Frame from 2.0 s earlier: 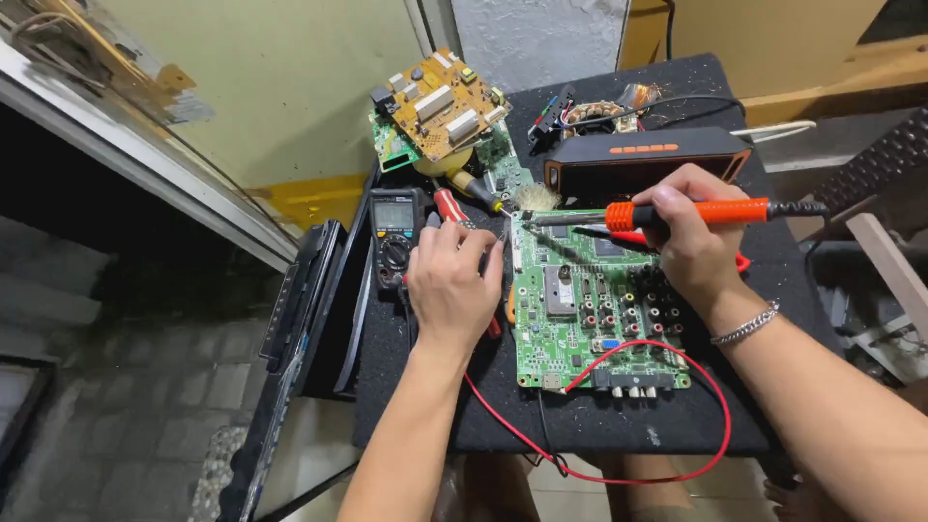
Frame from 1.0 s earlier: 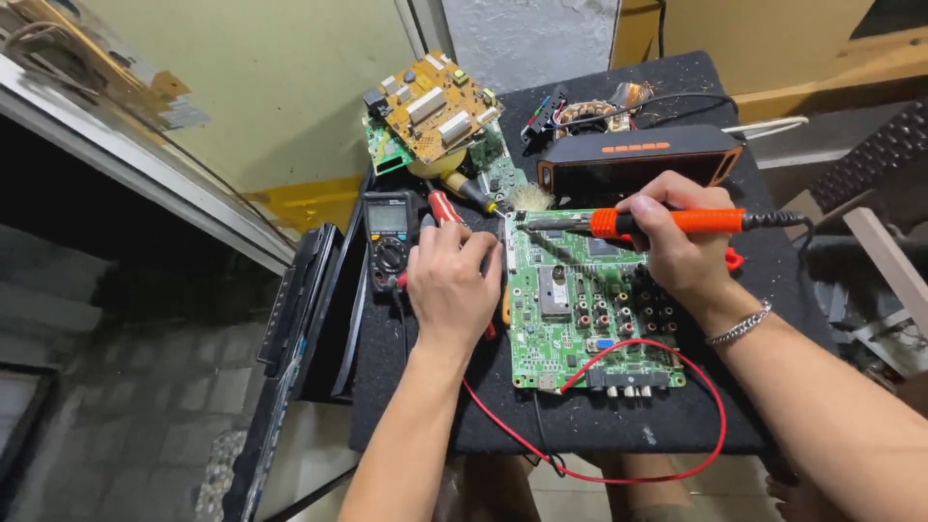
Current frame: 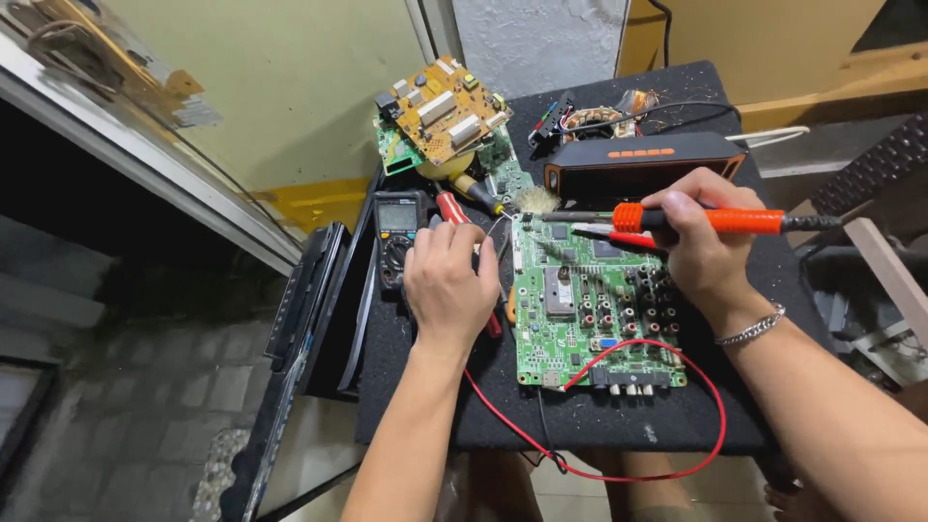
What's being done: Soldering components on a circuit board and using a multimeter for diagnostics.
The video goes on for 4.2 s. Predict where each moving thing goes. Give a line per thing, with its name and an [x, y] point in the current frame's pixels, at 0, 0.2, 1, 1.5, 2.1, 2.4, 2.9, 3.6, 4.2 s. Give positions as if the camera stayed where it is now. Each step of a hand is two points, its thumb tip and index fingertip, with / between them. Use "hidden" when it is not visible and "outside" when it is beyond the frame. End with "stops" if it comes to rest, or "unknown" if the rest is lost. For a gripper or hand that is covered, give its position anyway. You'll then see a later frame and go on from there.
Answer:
orange soldering iron: [660, 219] [678, 205] [702, 163] [647, 164] [615, 160] [615, 158] [613, 159] stops
left hand: [485, 241]/[477, 243] [474, 237]/[468, 240] [489, 270]/[456, 249] [526, 210]/[529, 191] [525, 212]/[526, 212] stops
right hand: [670, 195]/[650, 210] [692, 184]/[667, 189] [669, 184]/[677, 149] [605, 196]/[620, 154] [584, 203]/[588, 154] [584, 200]/[589, 151] [584, 202]/[586, 153] [579, 203]/[583, 152] [579, 204]/[579, 153]

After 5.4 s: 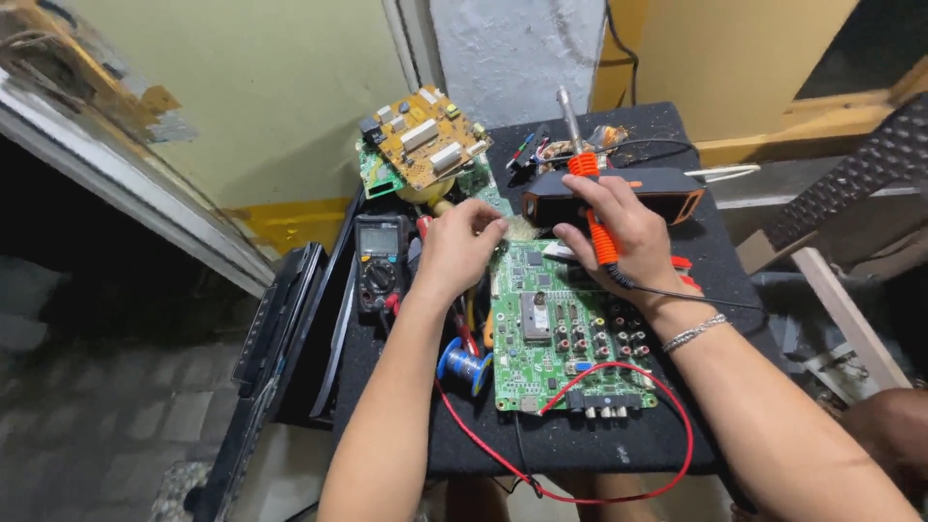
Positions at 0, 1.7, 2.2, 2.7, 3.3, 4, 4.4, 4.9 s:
orange soldering iron: [589, 187] [739, 172] [760, 175] [753, 167] [751, 179] [751, 178] [742, 174] [740, 173]
blue spool of solder wire: [464, 365] [464, 365] [464, 365] [464, 365] [456, 354] stops
right hand: [561, 224]/[563, 180] [699, 183]/[725, 145] [730, 172]/[755, 144] [723, 175]/[744, 146] [720, 180]/[745, 153] [717, 180]/[743, 150] [712, 176]/[736, 148] [710, 175]/[733, 146]

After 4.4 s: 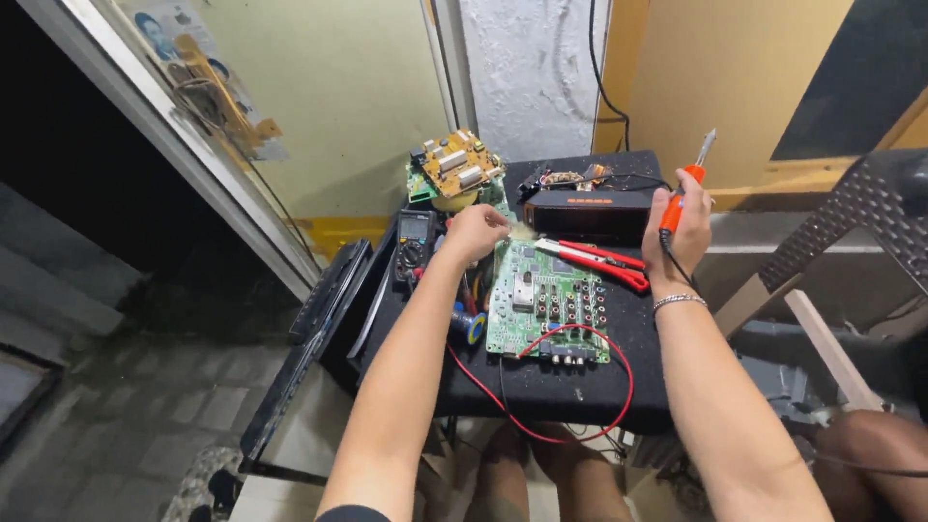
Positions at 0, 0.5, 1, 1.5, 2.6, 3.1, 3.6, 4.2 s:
orange soldering iron: [684, 188] [683, 188] [681, 190] [683, 188] [696, 189] [688, 185] [610, 193] [547, 223]
blue spool of solder wire: [467, 323] [467, 323] [467, 323] [467, 323] [470, 326] [451, 308] [484, 267] [496, 267]
left hand: [508, 234]/[510, 228] [508, 233]/[508, 230] [503, 235]/[506, 234] [505, 237]/[507, 238] [487, 353]/[486, 317] [464, 310]/[456, 286] [493, 253]/[502, 243] [507, 254]/[517, 241]
right hand: [664, 190]/[679, 170] [662, 189]/[677, 168] [660, 190]/[675, 169] [662, 192]/[677, 171] [674, 196]/[689, 173] [664, 191]/[675, 169] [588, 206]/[590, 180] [540, 231]/[522, 221]

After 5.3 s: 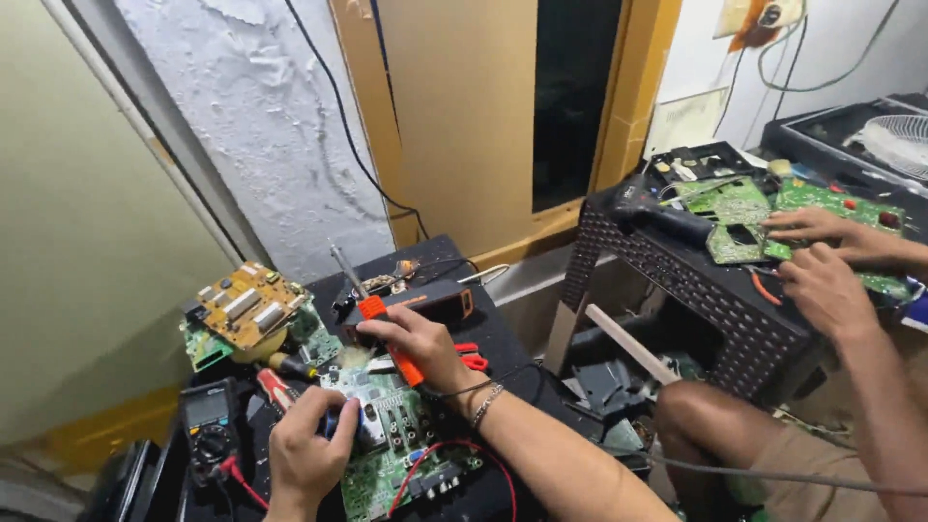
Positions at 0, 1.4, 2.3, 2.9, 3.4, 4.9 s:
orange soldering iron: [381, 323] [438, 309] [427, 320] stops
blue spool of solder wire: [338, 422] [296, 419] [301, 418] stops
left hand: [353, 401]/[347, 411] [302, 396]/[298, 399] [306, 406]/[304, 411] stops
right hand: [385, 330]/[363, 319] [439, 284]/[432, 299] [422, 297]/[419, 314] stops

